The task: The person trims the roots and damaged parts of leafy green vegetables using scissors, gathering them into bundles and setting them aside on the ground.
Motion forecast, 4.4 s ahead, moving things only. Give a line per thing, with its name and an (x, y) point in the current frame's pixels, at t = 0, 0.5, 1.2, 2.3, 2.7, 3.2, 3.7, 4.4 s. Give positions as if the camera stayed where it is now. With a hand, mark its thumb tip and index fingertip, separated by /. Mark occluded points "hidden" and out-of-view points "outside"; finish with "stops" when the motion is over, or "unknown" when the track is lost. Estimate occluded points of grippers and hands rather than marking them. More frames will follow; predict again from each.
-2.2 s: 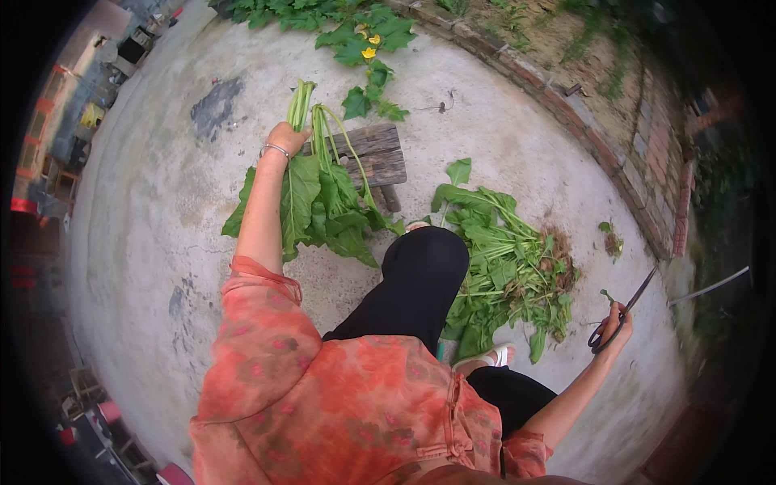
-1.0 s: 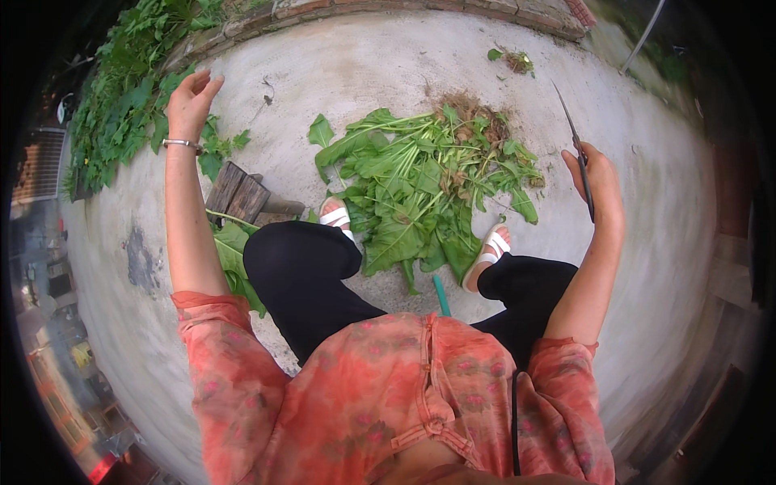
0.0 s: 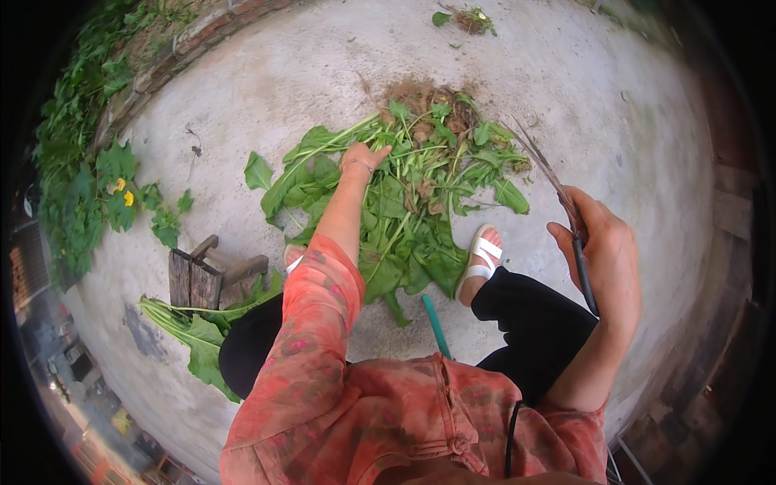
large black-handled scissors: (572, 218) (556, 215) (530, 198) (527, 171) (540, 167) (576, 159) (577, 158) (594, 147)
leafy green plant with thick stalks: (388, 170) (370, 165) (328, 200) (402, 302) (420, 277) (436, 288) (439, 274) (391, 281)
left hand: (386, 148)/(366, 153) (372, 147)/(355, 153) (338, 153)/(336, 128) (469, 179)/(474, 186) (509, 157)/(492, 169) (540, 158)/(536, 180) (496, 131)/(518, 165) (435, 117)/(470, 152)
right hand: (559, 227)/(574, 195) (550, 232)/(561, 201) (518, 209)/(530, 184) (508, 193)/(505, 155) (531, 185)/(521, 155) (560, 156)/(551, 140) (544, 170)/(546, 143) (555, 166)/(572, 114)

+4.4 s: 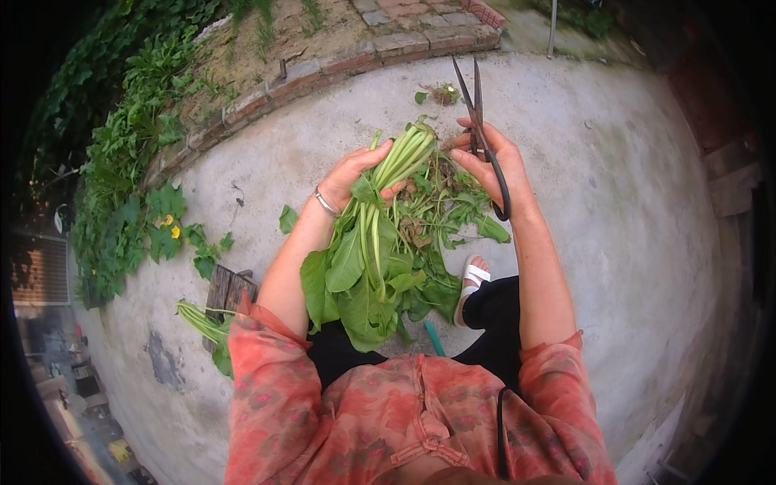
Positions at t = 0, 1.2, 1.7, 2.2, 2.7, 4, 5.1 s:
large black-handled scissors: (480, 138) (421, 157) (418, 162) (426, 148) (402, 157) (434, 148) (441, 163)
leafy green plant with thick stalks: (370, 224) (351, 215) (374, 243) (356, 224) (343, 209) (231, 228) (251, 349)
left hand: (385, 141)/(408, 158) (394, 189)/(383, 150) (411, 201)/(384, 163) (372, 141)/(375, 146) (328, 121)/(330, 133) (214, 182)/(215, 188) (197, 317)/(200, 335)
right hand: (455, 154)/(464, 126) (408, 181)/(408, 149) (398, 171)/(401, 147) (396, 159)/(406, 139) (379, 183)/(383, 159) (414, 155)/(413, 139) (428, 171)/(427, 160)

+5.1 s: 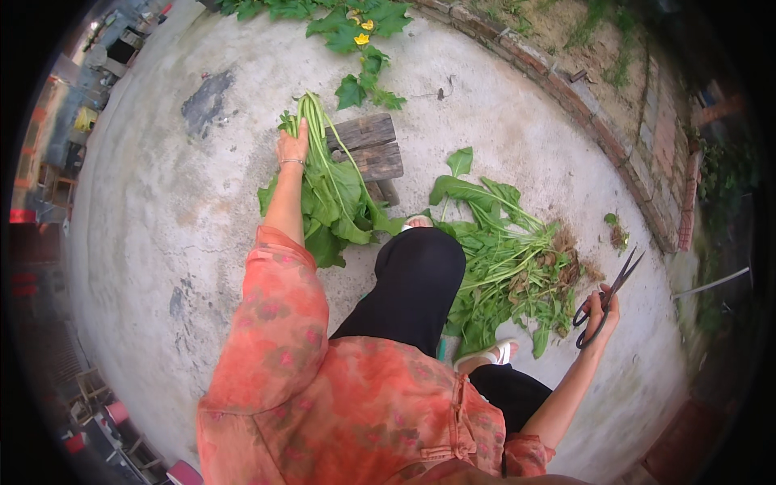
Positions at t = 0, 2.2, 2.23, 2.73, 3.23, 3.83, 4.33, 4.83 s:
large black-handled scissors: (605, 298) (616, 360) (615, 359) (612, 358) (610, 356) (608, 353) (604, 348) (604, 346)
leafy green plant with thick stalks: (303, 192) (305, 170) stops
bundle of long-stemmed leafy greens: (487, 204) (487, 204) (487, 204) (487, 204) (487, 204) (485, 234) stops
left hand: (306, 120)/(282, 131) (515, 241)/(525, 211) (514, 243)/(526, 212) (516, 251)/(529, 215) (516, 253)/(526, 217) (528, 247)/(514, 231) (515, 248)/(510, 232) (517, 246)/(511, 236)
right hand: (596, 292)/(601, 285) (605, 358)/(620, 347) (605, 357)/(620, 347) (601, 360)/(616, 347) (598, 358)/(614, 345) (596, 357)/(612, 342) (593, 355)/(610, 339) (594, 352)/(610, 337)

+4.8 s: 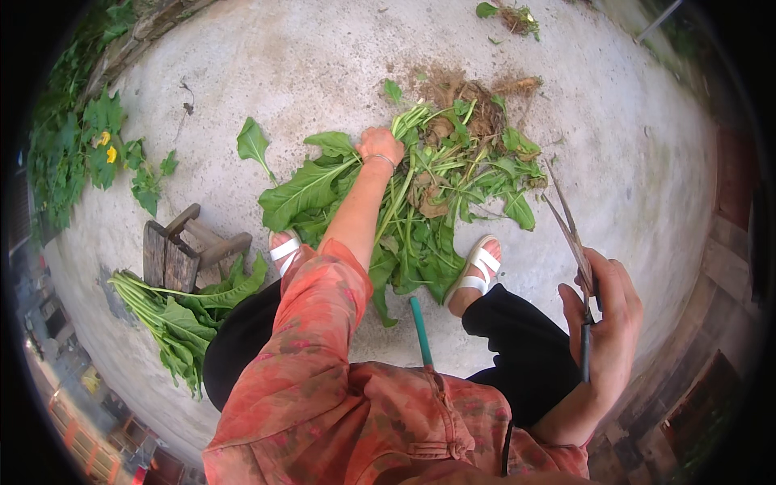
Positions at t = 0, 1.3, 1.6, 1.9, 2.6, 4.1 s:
large black-handled scissors: (584, 274) (623, 208) (611, 238) (546, 233) (642, 190) (624, 227)
bundle of long-stemmed leafy greens: (354, 165) (352, 410) outside outside (355, 460) outside
left hand: (397, 144)/(383, 138) (444, 123)/(425, 102) (456, 239)/(449, 186) (470, 226)/(471, 179) (418, 167)/(407, 136) (545, 266)/(518, 221)
right hand: (571, 290)/(588, 254) (584, 215)/(594, 181) (548, 268)/(580, 198) (491, 253)/(504, 212) (623, 177)/(643, 156) (586, 236)/(605, 169)

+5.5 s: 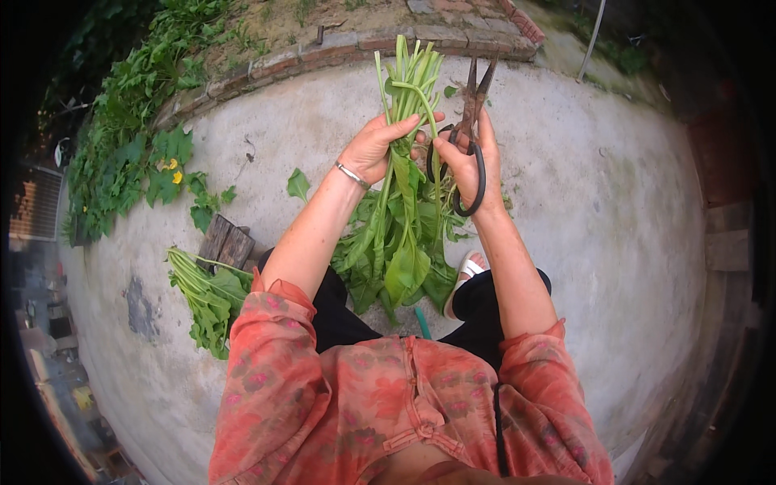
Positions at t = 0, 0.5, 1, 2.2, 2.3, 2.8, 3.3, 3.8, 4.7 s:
large black-handled scissors: (467, 133) (470, 135) (469, 138) (472, 149) (469, 148) (472, 153) (487, 154) (501, 160) (493, 171)
bundle of long-stemmed leafy greens: (403, 170) (404, 171) (420, 167) (224, 298) (228, 296) (220, 300) (203, 287) stops
left hand: (414, 111)/(429, 108) (425, 130)/(428, 113) (438, 128)/(445, 123) (188, 267)/(184, 279) (192, 266)/(183, 282) (176, 269)/(180, 287) (200, 139)/(193, 139) (332, 176)/(330, 175) (317, 230)/(321, 223)
right hand: (439, 141)/(470, 104) (440, 142)/(463, 109) (438, 142)/(451, 113) (450, 149)/(458, 137) (450, 151)/(459, 138) (446, 154)/(456, 142) (457, 159)/(472, 146) (480, 171)/(491, 153) (480, 187)/(486, 163)

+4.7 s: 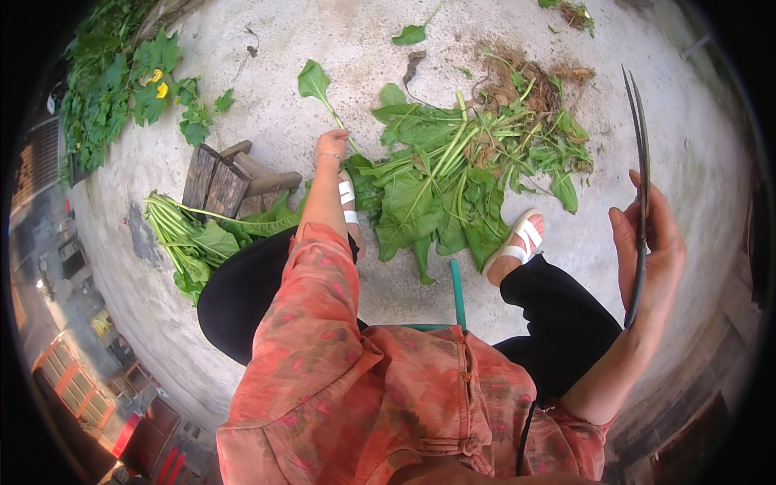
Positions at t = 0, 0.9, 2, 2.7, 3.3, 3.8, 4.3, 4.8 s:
large black-handled scissors: (643, 200) (640, 215) (607, 195) (584, 155) (564, 137) (568, 136) (566, 144) (580, 161)
small bunch of loose green leaves: (323, 97) (302, 141) (404, 128) (116, 451) (197, 298) (221, 276) (218, 283) (202, 284)
left hand: (341, 141)/(347, 133) (354, 132)/(349, 124) (390, 20)/(402, 15) unknown
right hand: (616, 213)/(636, 178) (615, 223)/(638, 190) (594, 207)/(611, 171) (564, 163)/(576, 131) (552, 149)/(562, 120) (556, 150)/(568, 123) (551, 156)/(564, 129) (557, 164)/(572, 133)

